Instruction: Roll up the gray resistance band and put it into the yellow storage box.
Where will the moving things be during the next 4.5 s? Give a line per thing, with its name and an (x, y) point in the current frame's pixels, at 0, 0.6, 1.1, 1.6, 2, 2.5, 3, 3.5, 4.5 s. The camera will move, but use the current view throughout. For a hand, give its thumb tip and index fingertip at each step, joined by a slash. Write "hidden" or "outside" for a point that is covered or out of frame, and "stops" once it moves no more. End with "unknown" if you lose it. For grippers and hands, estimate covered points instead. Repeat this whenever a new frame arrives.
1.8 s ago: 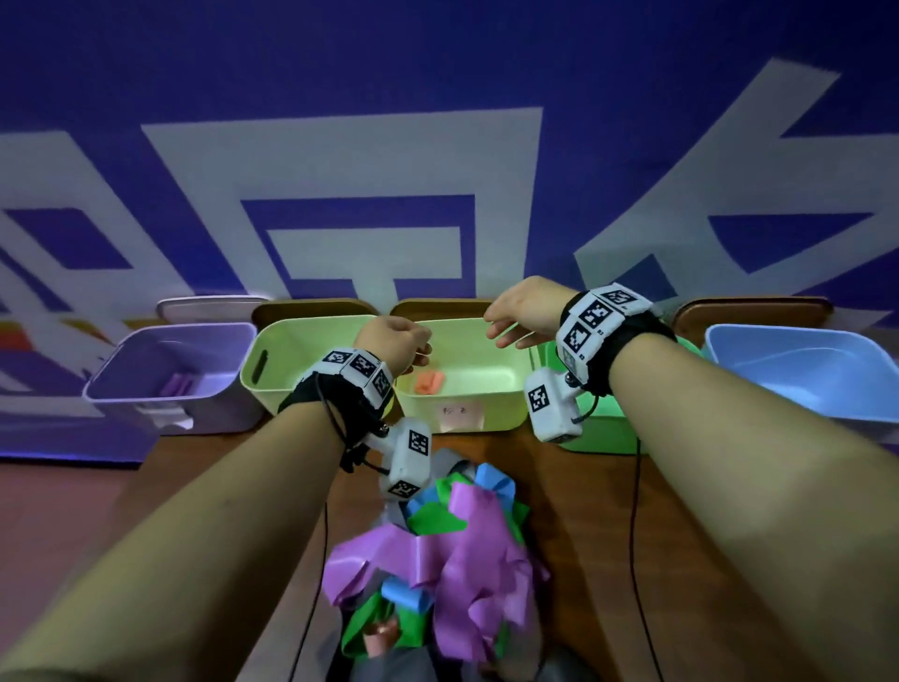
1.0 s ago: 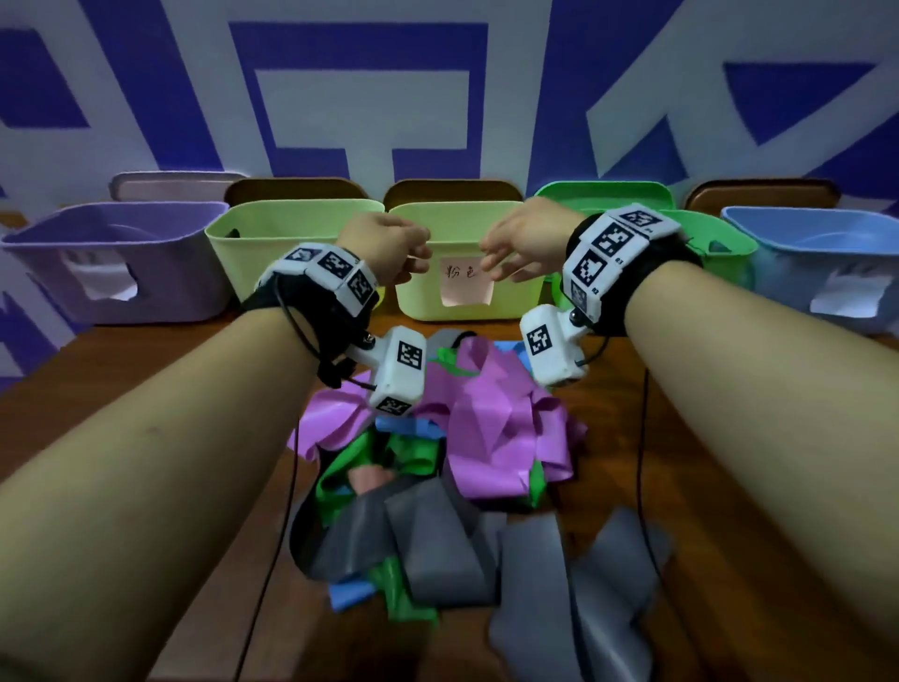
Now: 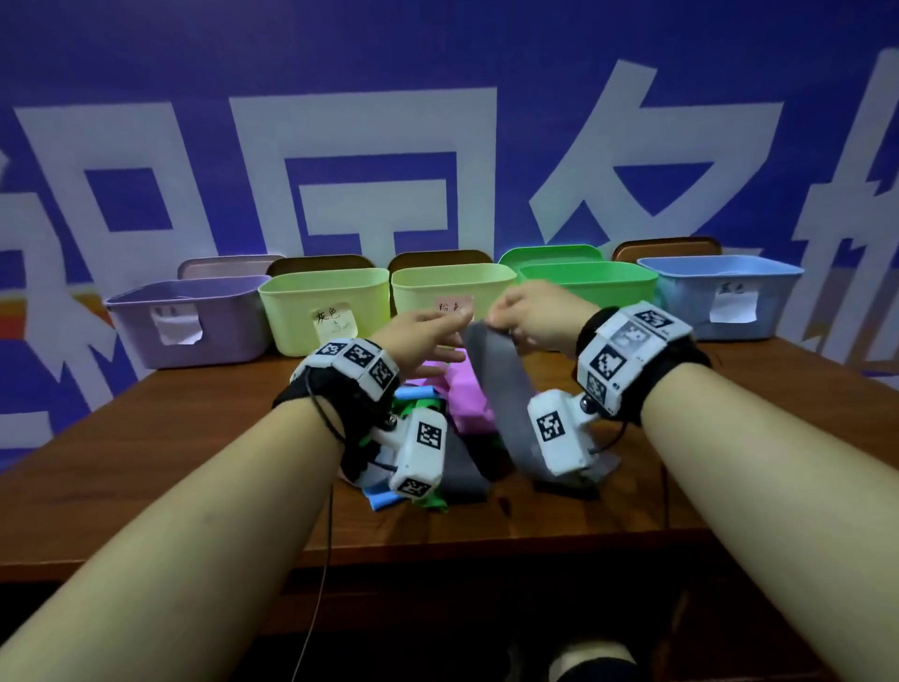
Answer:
gray resistance band: (508, 394) (483, 291) (469, 288) (474, 276) (461, 366) (458, 400) (461, 412) (457, 404) (457, 404)
left hand: (470, 313)/(470, 330) (467, 197)/(450, 181) (451, 171)/(463, 168) (446, 90)/(458, 103) (451, 214)/(456, 221) (443, 264)/(448, 269) (443, 274)/(440, 291) (440, 268)/(439, 283) (438, 277)/(445, 270)
right hand: (492, 325)/(496, 329) (478, 182)/(477, 190) (486, 139)/(484, 146) (465, 101)/(461, 120) (461, 222)/(459, 226) (451, 265)/(447, 272) (449, 277)/(447, 284) (441, 269)/(436, 280) (444, 277)/(441, 271)

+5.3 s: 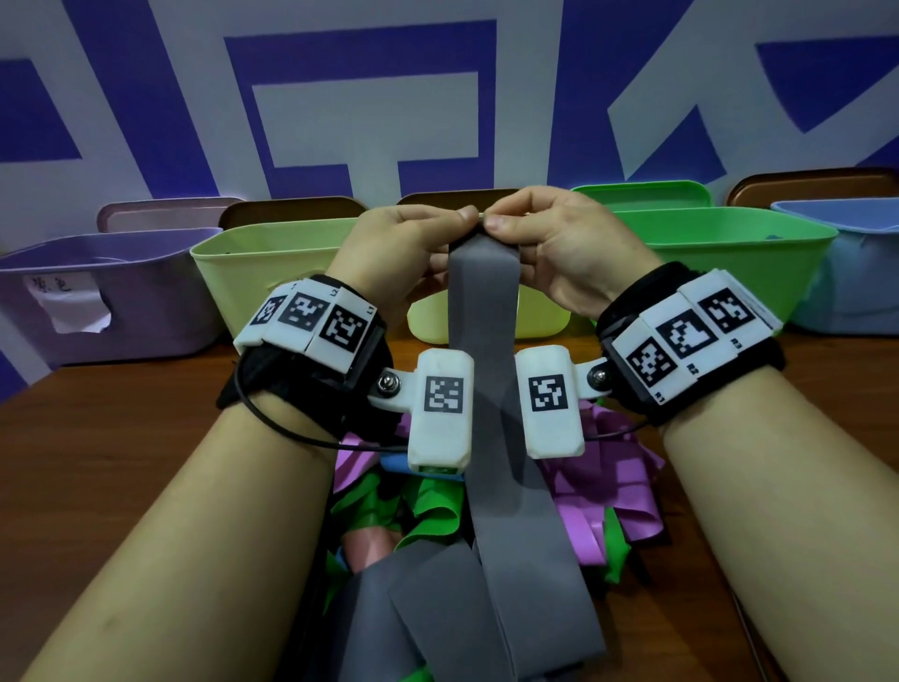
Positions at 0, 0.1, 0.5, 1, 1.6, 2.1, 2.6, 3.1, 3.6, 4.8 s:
gray resistance band: (496, 443) (497, 443) (498, 444) (502, 439) (502, 411) (499, 398) (499, 375) (498, 358) (489, 330) (491, 285)
left hand: (474, 211)/(483, 224) (477, 216)/(485, 212) (471, 228)/(485, 220) (471, 239)/(485, 212) (471, 225)/(479, 217) (475, 217)/(480, 211) (471, 228)/(479, 203) (470, 188)/(480, 215) (467, 222)/(475, 191) (468, 204)/(478, 208)
right hand: (481, 226)/(485, 219) (484, 222)/(488, 220) (481, 228)/(485, 224) (483, 225)/(476, 221) (486, 199)/(472, 200) (490, 214)/(477, 216) (487, 186)/(468, 205) (488, 213)/(478, 208) (486, 199)/(468, 219) (493, 218)/(479, 188)

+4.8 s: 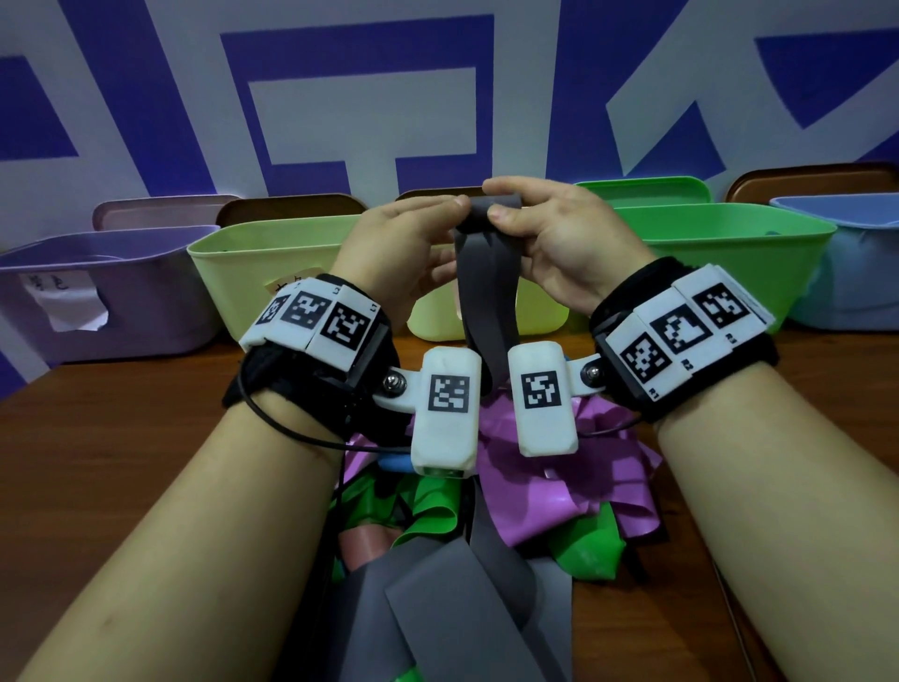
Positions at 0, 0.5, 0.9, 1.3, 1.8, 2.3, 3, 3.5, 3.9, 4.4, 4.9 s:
gray resistance band: (487, 281) (495, 257) (493, 256) (483, 258) (481, 253) (485, 241) (484, 230) (479, 232) (477, 230) (476, 211) (482, 203)
left hand: (464, 200)/(474, 204) (467, 225)/(468, 173) (464, 206)/(472, 207) (459, 229)/(463, 185) (455, 217)/(460, 202) (461, 185)/(472, 208) (462, 220)/(463, 193) (466, 185)/(469, 222) (463, 180)/(474, 222) (464, 201)/(461, 197) (466, 184)/(469, 214)
right hand: (489, 214)/(475, 183) (486, 192)/(465, 206) (485, 218)/(470, 194) (483, 204)/(463, 213) (481, 204)/(472, 196) (484, 204)/(474, 195) (487, 198)/(473, 203) (483, 216)/(472, 201) (482, 214)/(471, 202) (484, 196)/(482, 179) (487, 204)/(478, 190)

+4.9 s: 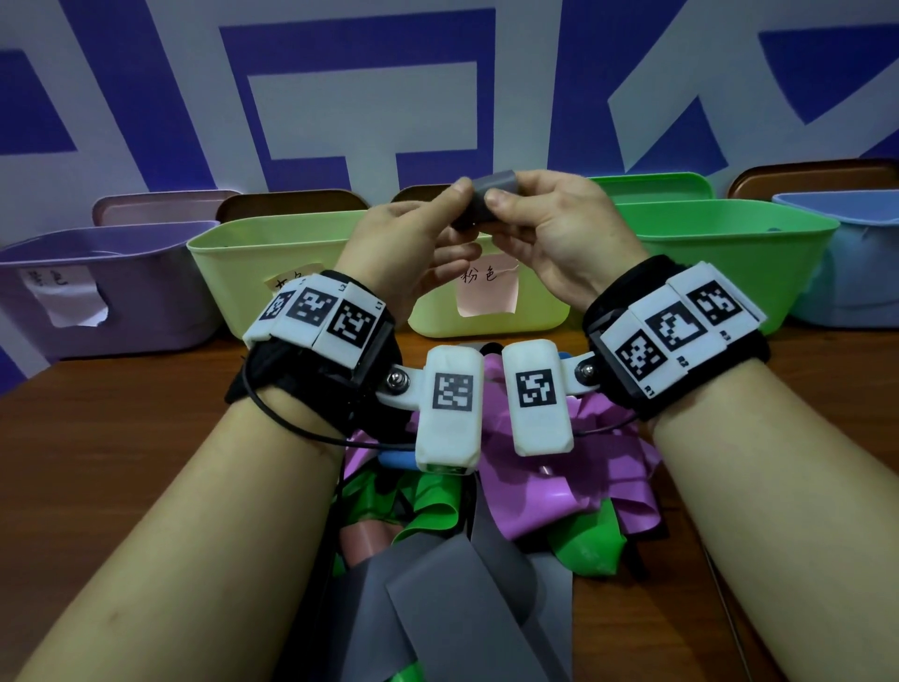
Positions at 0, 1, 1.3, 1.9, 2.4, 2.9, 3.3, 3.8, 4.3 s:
gray resistance band: (483, 198) (476, 191) (476, 195) (435, 116) outside (403, 40) outside outside (309, 55)
left hand: (467, 179)/(470, 210) (476, 209)/(483, 224) (477, 216)/(490, 227) (441, 143)/(460, 164) outside/(399, 13) (406, 52)/(413, 83) outside outside (270, 88)/(270, 89)
right hand: (488, 199)/(479, 185) (484, 200)/(488, 171) (482, 201)/(491, 167) (448, 122)/(455, 103) outside (401, 38)/(396, 42) outside outside (314, 59)/(320, 37)

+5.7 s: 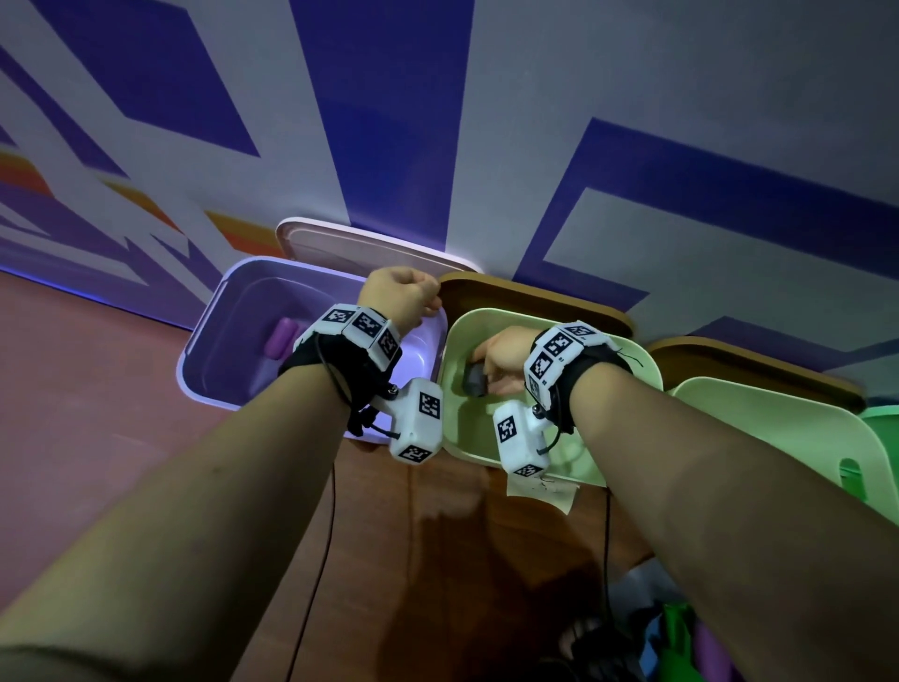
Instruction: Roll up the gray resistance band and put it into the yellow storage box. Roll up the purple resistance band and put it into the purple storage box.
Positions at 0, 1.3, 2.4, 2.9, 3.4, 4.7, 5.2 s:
gray resistance band: (475, 378) (455, 387) hidden (652, 641) hidden hidden hidden
purple resistance band: (714, 657) (714, 657) (714, 657) (714, 657) (714, 657) outside outside
left hand: (432, 285)/(439, 292) (433, 282)/(438, 294) (700, 471)/(696, 492) (796, 629)/(802, 665) (738, 678)/outside outside outside
right hand: (493, 376)/(467, 368) (468, 383)/(463, 379) (792, 479)/(749, 460) (864, 663)/outside (763, 648)/(769, 671) outside outside

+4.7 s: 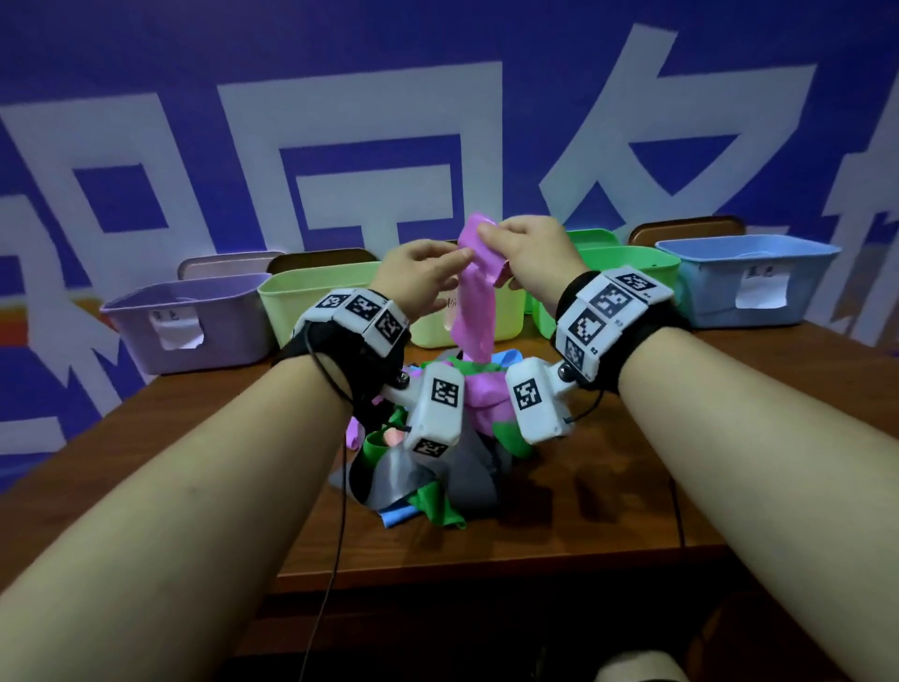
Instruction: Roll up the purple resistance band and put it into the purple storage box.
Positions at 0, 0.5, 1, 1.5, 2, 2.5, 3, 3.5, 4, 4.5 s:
purple resistance band: (476, 298) (457, 255) (439, 272) (466, 312) (467, 331) (472, 323) (464, 354) (467, 342) (467, 284) (445, 287)
left hand: (471, 253)/(467, 260) (449, 142)/(450, 143) (449, 168)/(450, 145) (447, 199)/(445, 202) (440, 219)/(423, 217) (434, 191)/(427, 213) (447, 240)/(462, 241) (454, 228)/(460, 239) (449, 177)/(439, 176) (420, 167)/(424, 162)
right hand: (477, 230)/(486, 257) (469, 162)/(486, 135) (475, 163)/(481, 163) (479, 213)/(475, 201) (477, 228)/(468, 219) (472, 233)/(456, 221) (484, 242)/(464, 234) (471, 217)/(473, 217) (464, 156)/(480, 110) (448, 194)/(448, 194)

